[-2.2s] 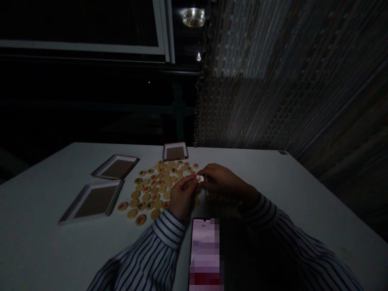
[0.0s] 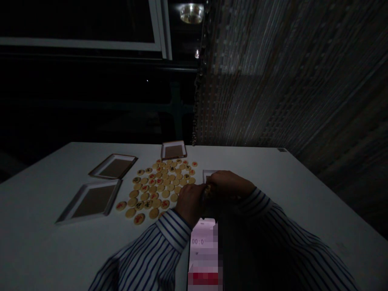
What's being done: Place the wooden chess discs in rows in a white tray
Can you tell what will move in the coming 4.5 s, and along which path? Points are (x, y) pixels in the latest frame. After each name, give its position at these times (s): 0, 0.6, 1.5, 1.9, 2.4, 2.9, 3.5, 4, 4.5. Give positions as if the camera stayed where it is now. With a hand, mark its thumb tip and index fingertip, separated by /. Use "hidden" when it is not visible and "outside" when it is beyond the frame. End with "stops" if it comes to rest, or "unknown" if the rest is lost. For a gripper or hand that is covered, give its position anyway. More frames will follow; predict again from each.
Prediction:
left hand: (208, 197)/(209, 190) (207, 195)/(206, 185) (166, 175)/(166, 171) (146, 168)/(146, 168) (135, 166)/(134, 166) (127, 165)/(127, 165) (117, 165)/(118, 165) (110, 169)/(112, 169) (106, 170)/(108, 171)
right hand: (211, 190)/(210, 188) (214, 182)/(213, 182) (211, 172)/(207, 170) (209, 171)/(205, 167) (207, 171)/(204, 168) (209, 171)/(205, 169) stops

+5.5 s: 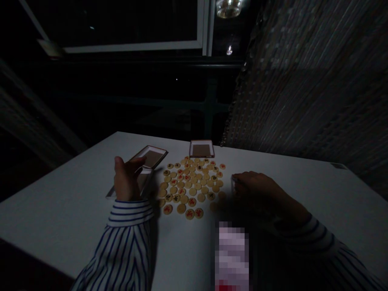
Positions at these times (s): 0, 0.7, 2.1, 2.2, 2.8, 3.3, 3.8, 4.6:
wooden chess disc with black character: (211, 196) (211, 196) (211, 196) (211, 196) (211, 191) (216, 191) (228, 196) (233, 193)
left hand: (119, 161)/(144, 160) (148, 160)/(154, 164) (211, 198)/(213, 192) (211, 199)/(213, 192) (213, 195)/(214, 187) (219, 196)/(218, 189) (231, 201)/(229, 192) (235, 193)/(233, 188)
right hand: (239, 184)/(233, 178) (235, 189)/(229, 181) (232, 192)/(227, 186) (233, 192)/(227, 186) (233, 191)/(228, 185) (236, 188)/(230, 182) (245, 181)/(238, 172) (252, 177)/(245, 168)

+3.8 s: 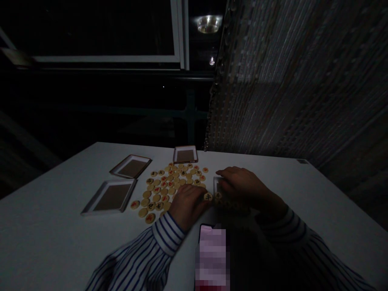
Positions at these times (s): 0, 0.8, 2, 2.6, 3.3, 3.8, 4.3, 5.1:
wooden chess disc with black character: (208, 197) (213, 194) (217, 193) (214, 189) (226, 186) (225, 193) hidden hidden
left hand: (209, 202)/(208, 194) (214, 194)/(213, 190) (216, 191)/(213, 191) (214, 188)/(213, 187) (221, 203)/(221, 199) stops
right hand: (221, 182)/(217, 174) (227, 178)/(223, 170) (223, 186)/(216, 182) (217, 195)/(213, 189) (228, 188)/(229, 187) (229, 195)/(229, 194) (228, 198)/(230, 196) (228, 200)/(229, 197)

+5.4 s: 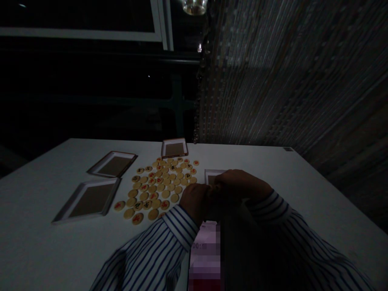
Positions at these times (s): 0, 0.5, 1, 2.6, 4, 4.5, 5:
wooden chess disc with black character: (189, 166) (189, 166) hidden hidden (191, 157) (193, 150) (200, 151)
left hand: (213, 194)/(212, 193) (211, 196)/(210, 188) (193, 164)/(193, 162) unknown
right hand: (219, 193)/(220, 188) (219, 173)/(220, 174) (223, 166)/(221, 166) (213, 159)/(209, 156) (213, 160)/(209, 156) stops

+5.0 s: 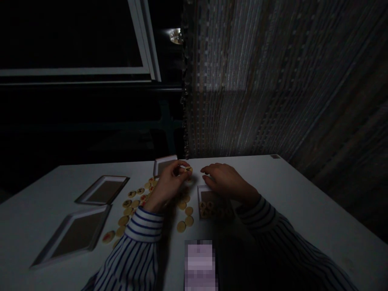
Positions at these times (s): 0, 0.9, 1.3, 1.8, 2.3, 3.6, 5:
wooden chess disc with black character: (189, 170) (196, 175) (204, 195) (203, 200) (202, 200) hidden hidden
left hand: (192, 171)/(190, 167) (199, 176)/(197, 173) (203, 195)/(205, 188) (202, 203)/(204, 199) (199, 200)/(201, 197) (206, 216)/(206, 205) (206, 215)/(207, 205)
right hand: (205, 177)/(201, 172) (225, 194)/(219, 190) (225, 198)/(220, 195) (212, 206)/(207, 199) (203, 212)/(200, 201) (219, 204)/(221, 202) (220, 208)/(223, 205)

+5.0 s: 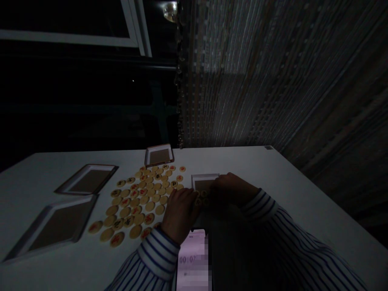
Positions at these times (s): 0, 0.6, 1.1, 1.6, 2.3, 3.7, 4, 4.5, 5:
wooden chess disc with black character: (174, 184) (174, 184) (174, 184) (174, 184) hidden (186, 182) (189, 188) (196, 191) (197, 188)
left hand: (200, 204)/(201, 194) (200, 203)/(201, 195) (199, 201)/(199, 193) (164, 177)/(163, 172) (174, 184)/(177, 180) (189, 184)/(186, 176) (194, 189)/(190, 183) (200, 191)/(197, 189) (197, 190)/(197, 188)
right hand: (214, 196)/(217, 194) (208, 197)/(210, 194) (209, 194)/(210, 189) (212, 180)/(208, 177) (204, 171)/(200, 169) (207, 172)/(202, 169) (208, 174)/(202, 171) (208, 190)/(204, 186) (204, 197)/(199, 189)

